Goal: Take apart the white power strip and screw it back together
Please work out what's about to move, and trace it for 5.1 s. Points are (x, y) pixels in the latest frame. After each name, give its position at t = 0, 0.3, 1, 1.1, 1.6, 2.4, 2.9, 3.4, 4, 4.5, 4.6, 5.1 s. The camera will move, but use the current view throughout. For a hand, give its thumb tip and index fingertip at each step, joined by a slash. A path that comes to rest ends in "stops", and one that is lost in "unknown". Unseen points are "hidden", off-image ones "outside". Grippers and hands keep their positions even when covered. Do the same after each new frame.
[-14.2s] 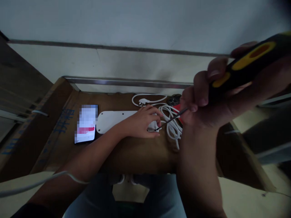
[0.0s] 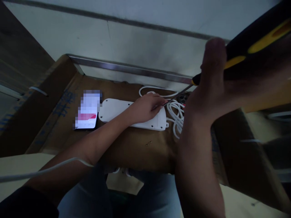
black and yellow screwdriver: (234, 59) (218, 40) (223, 44) (232, 41) (228, 45) (221, 47) (218, 49) (218, 50) (234, 50) (244, 51) (243, 49) (231, 48)
left hand: (162, 108)/(166, 106) (166, 112)/(166, 107) (167, 118)/(162, 108) stops
right hand: (212, 44)/(261, 37) (220, 40)/(204, 40) (251, 34)/(215, 43) (232, 37)/(223, 52) (205, 44)/(214, 57) unknown

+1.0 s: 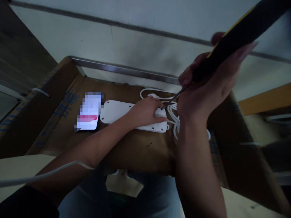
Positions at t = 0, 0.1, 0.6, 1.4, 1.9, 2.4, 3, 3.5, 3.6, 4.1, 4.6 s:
black and yellow screwdriver: (223, 51) (231, 49) (227, 52) (221, 54) (218, 55) (217, 57) (233, 57) (242, 59) (241, 57) (231, 55) (238, 59)
right hand: (249, 44)/(215, 50) (231, 46)/(222, 58) (206, 51)/(214, 62) unknown

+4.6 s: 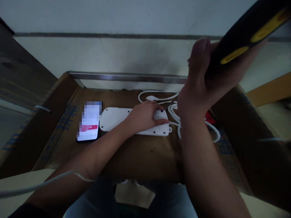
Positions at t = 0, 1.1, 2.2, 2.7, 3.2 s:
black and yellow screwdriver: (232, 48) (210, 44) (216, 42) (214, 43) (207, 42)
right hand: (199, 42)/(210, 54) (199, 45)/(192, 42) (224, 40)/(209, 33) (218, 41)/(206, 37) (192, 54)/(204, 52)

